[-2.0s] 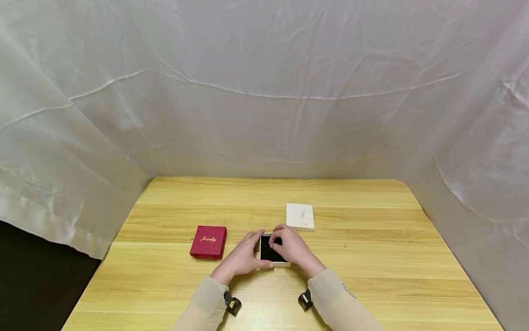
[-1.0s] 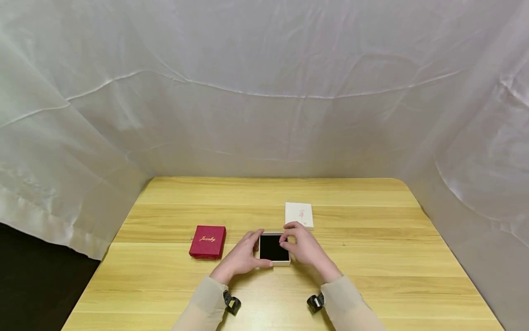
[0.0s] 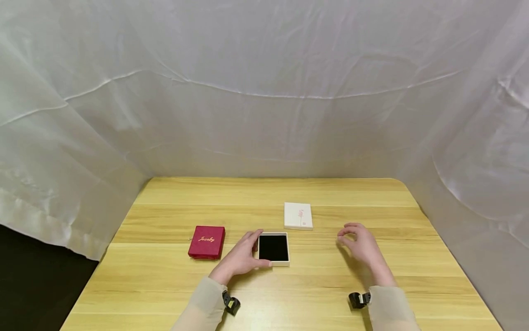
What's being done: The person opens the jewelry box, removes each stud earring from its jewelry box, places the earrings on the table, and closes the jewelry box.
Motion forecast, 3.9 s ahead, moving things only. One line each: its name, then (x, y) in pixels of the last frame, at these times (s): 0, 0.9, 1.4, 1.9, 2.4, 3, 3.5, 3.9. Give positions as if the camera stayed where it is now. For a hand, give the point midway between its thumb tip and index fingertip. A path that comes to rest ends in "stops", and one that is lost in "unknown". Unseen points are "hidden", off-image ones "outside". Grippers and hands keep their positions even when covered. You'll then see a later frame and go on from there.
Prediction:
small stud earring: (336, 242) (348, 246) (348, 246) (348, 244) (350, 244) hidden hidden hidden
right hand: (340, 237) (350, 246) (351, 246) (350, 244) (357, 233) (319, 219) (307, 215) (304, 216)

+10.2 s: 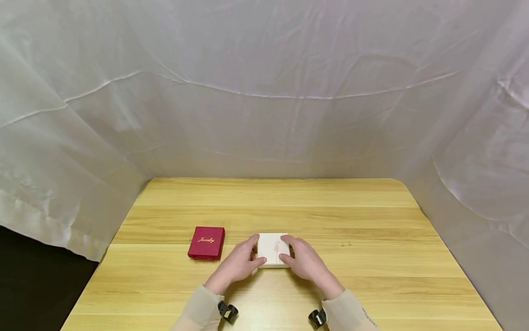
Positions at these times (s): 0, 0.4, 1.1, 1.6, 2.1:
white jewelry box base with black insert: (273, 267) (283, 264) (308, 262) (315, 260) (316, 260)
white box lid with pink print: (273, 249) (282, 247) (308, 244) (315, 243) (316, 243)
left hand: (265, 246) (273, 243) (298, 241) (305, 240) (305, 240)
right hand: (282, 246) (291, 244) (318, 241) (325, 240) (326, 240)

